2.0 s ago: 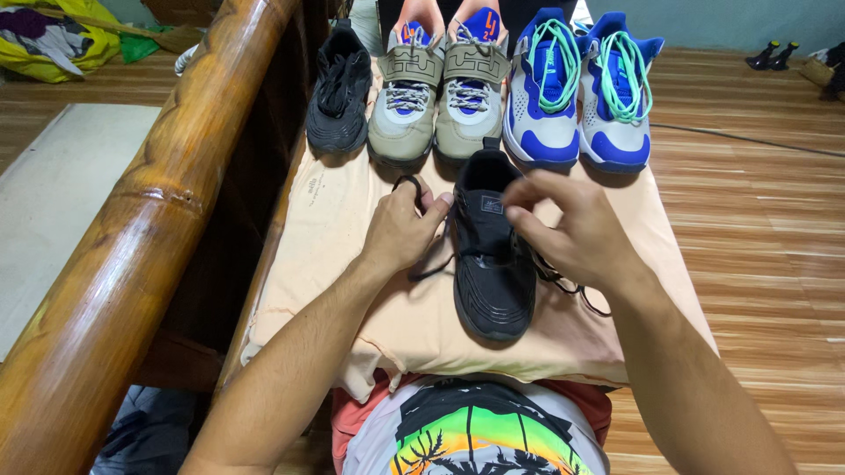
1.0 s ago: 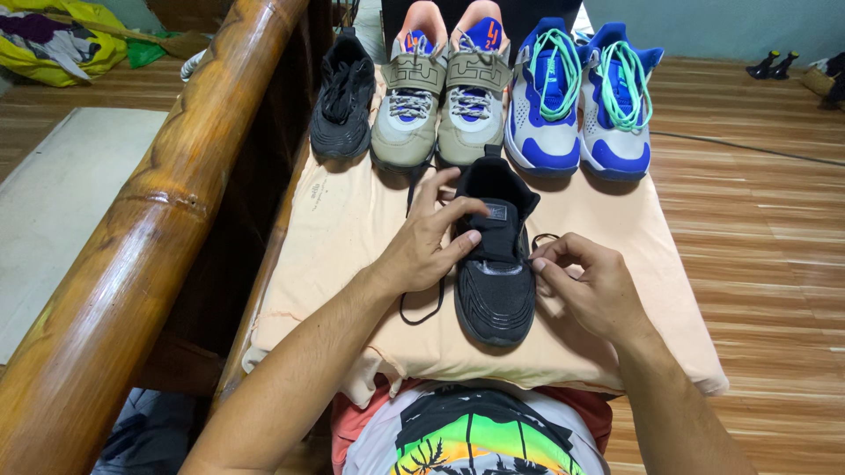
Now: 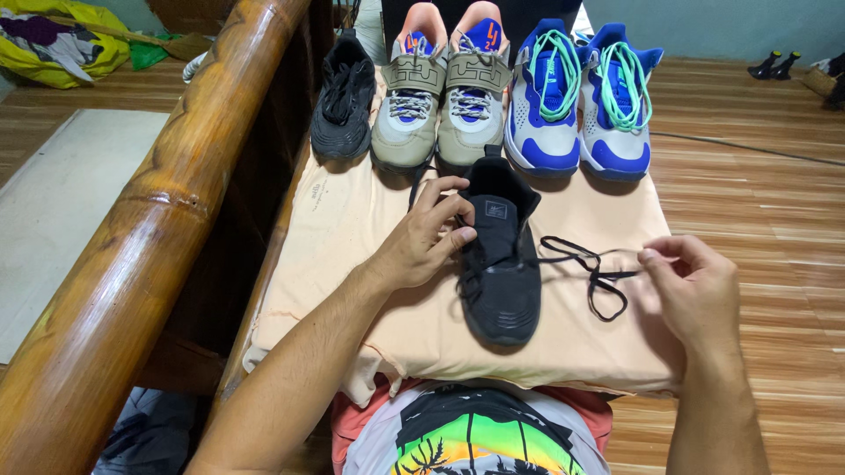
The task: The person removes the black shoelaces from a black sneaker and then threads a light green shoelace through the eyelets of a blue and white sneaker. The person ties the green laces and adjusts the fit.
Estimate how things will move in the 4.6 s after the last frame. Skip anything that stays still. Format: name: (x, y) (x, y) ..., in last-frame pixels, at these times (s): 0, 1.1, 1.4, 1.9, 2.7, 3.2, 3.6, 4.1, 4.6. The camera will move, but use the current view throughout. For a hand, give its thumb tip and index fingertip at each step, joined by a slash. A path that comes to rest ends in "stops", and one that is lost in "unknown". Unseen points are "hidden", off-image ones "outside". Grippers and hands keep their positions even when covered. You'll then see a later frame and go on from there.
black shoelace: (590, 269) (593, 269) (594, 271) (614, 262) (583, 258) stops
left hand: (471, 231)/(466, 224) (450, 240)/(463, 235) (450, 240)/(461, 234) (455, 241)/(463, 234) (454, 239)/(464, 234) stops
right hand: (645, 253)/(646, 248) (638, 267)/(635, 266) (653, 254)/(662, 241) (529, 269)/(529, 266) (568, 279)/(565, 252) (567, 266)/(562, 265) (604, 264)/(600, 247) (558, 267)/(557, 264) (595, 264)/(594, 236)

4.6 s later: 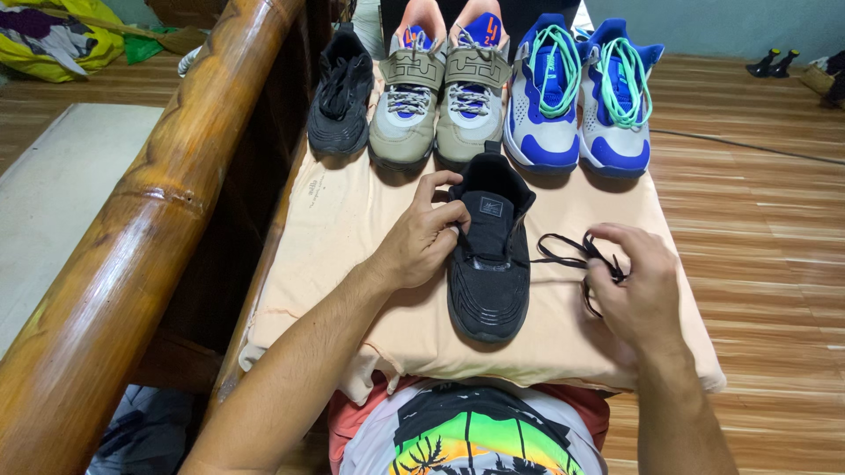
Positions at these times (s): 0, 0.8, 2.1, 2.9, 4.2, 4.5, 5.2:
black shoelace: (585, 257) (579, 253) (595, 260) (587, 257) (572, 240) (578, 258) (614, 243)
left hand: (448, 232)/(460, 230) (450, 232)/(458, 230) (468, 232)/(472, 215) (554, 230)/(543, 217) (515, 182)/(519, 176) (497, 160)/(505, 159) (477, 156)/(487, 150)
right hand: (593, 260)/(592, 232) (579, 261)/(584, 268) (613, 284)/(610, 265) (568, 220)/(578, 211) (558, 156)/(544, 140) (556, 171)/(544, 119) (516, 206)/(491, 174)

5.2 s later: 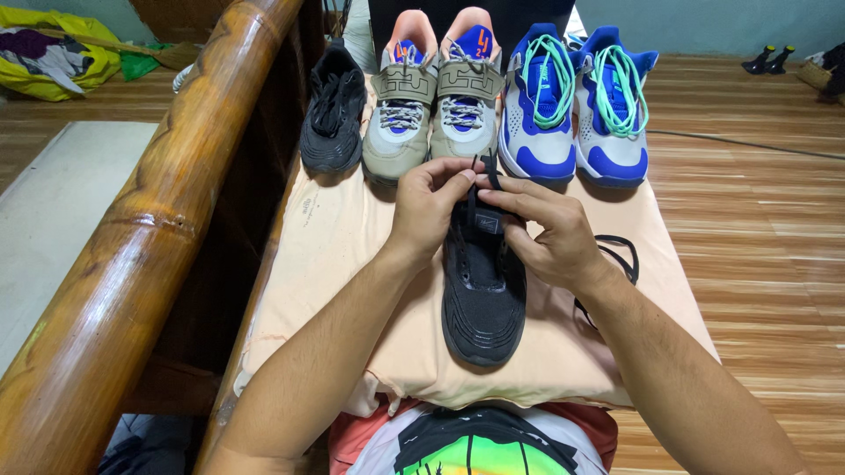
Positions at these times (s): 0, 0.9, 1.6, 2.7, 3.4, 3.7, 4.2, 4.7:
black shoelace: (610, 259) (608, 259) (565, 279) (509, 177) (480, 173) (473, 179) (443, 182) (460, 170)
left hand: (469, 173)/(480, 166) (470, 172)/(478, 176) (498, 202)/(502, 206) (277, 90)/(287, 84) (210, 112)/(214, 106) (188, 114)/(193, 108) (182, 119)/(187, 112) (178, 104)/(185, 97)
right hand: (509, 223)/(483, 192) (500, 240)/(481, 220) (505, 202)/(500, 188) (587, 208)/(565, 195) (741, 225)/(729, 224) (741, 258)/(741, 250) (701, 235)/(702, 223) (745, 229)/(745, 226)

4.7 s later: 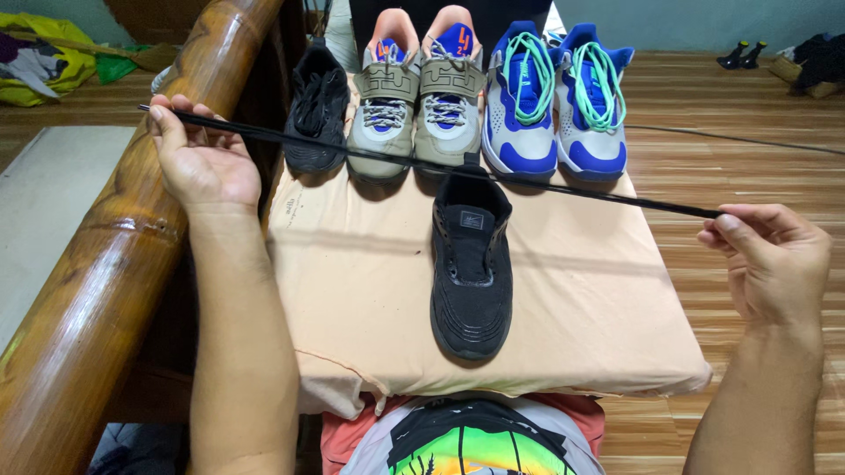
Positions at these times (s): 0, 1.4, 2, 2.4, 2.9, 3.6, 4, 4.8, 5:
black shoelace: (442, 168) (527, 231) (522, 230) (545, 136) (488, 151) (490, 229) (479, 232) (473, 256) (283, 252)
left hand: (150, 107)/(158, 100) (513, 206)/(515, 203) (510, 194)/(518, 186) (519, 160)/(524, 191) (440, 117)/(473, 145) (475, 152)/(488, 164) (487, 184)/(479, 182) (481, 218)/(465, 197) (486, 216)/(454, 167)
right hand: (724, 219)/(724, 216) (528, 207)/(516, 185) (525, 194)/(524, 185) (625, 109)/(632, 98) (575, 227)/(577, 217) (489, 262)/(494, 256) (482, 279)/(486, 270) (482, 306)/(480, 276) (511, 286)/(523, 254)

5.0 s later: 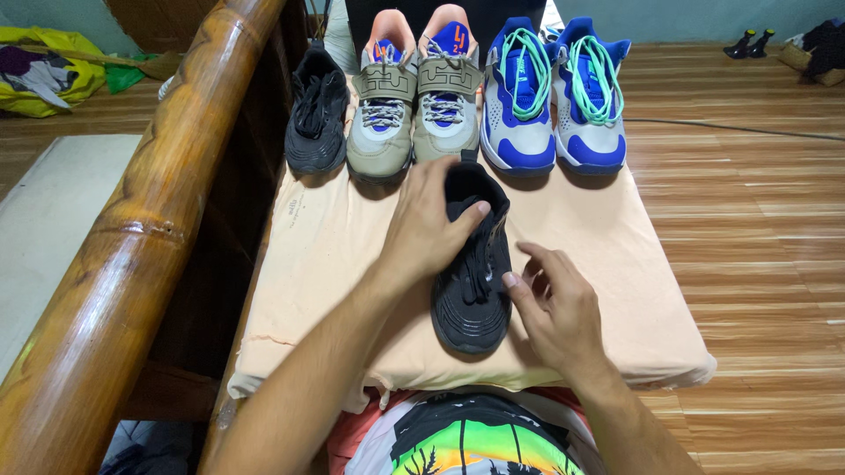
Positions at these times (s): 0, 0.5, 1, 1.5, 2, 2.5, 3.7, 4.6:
black sneaker: (471, 260) (465, 262) (339, 252) (286, 256) (298, 254) (289, 257) stops
left hand: (480, 209)/(448, 162) (460, 258)/(438, 212) (326, 243)/(328, 214) (255, 236)/(265, 218) (293, 224)/(235, 175) (493, 232)/(470, 190) (615, 192)/(581, 137) (645, 147)/(566, 116)
right hand: (506, 278)/(518, 246) (489, 279)/(497, 245) (361, 282)/(371, 240) (297, 286)/(313, 240) (368, 251)/(360, 220) (491, 227)/(497, 224) (629, 136)/(642, 127) (612, 117)/(600, 112)

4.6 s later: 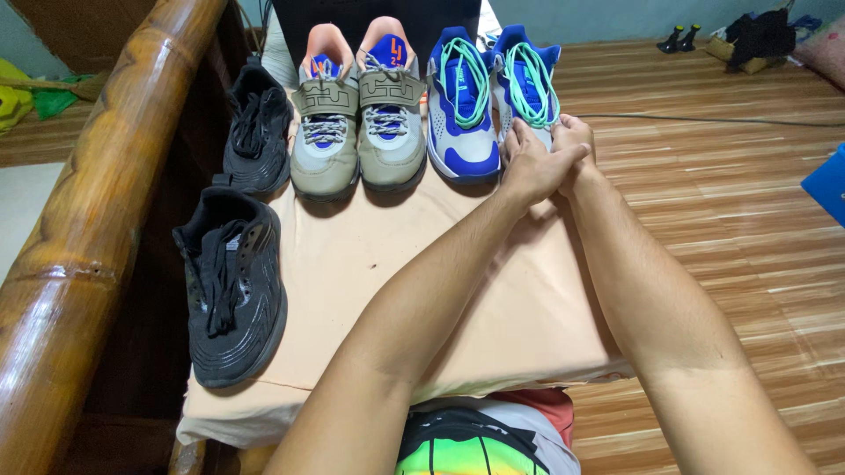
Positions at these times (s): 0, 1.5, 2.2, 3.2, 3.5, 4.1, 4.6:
blue and white sneaker: (529, 103) (459, 264) (440, 291) (443, 296) (443, 296) (446, 292) (444, 288)
light green shoelace: (531, 84) (531, 84) (531, 84) (446, 260) (491, 256) (550, 290) (554, 271)
left hand: (585, 150)/(509, 121) (487, 399)/(421, 284) (435, 379)/(401, 309) (430, 302)/(412, 268) (452, 323)/(448, 282) (450, 322)/(447, 292) (447, 295)/(442, 271)
right hand: (555, 119)/(543, 115) (496, 302)/(502, 254) (473, 328)/(485, 287) (458, 292)/(467, 301) (540, 268)/(535, 275) (586, 269)/(593, 258) (511, 290)/(508, 279)

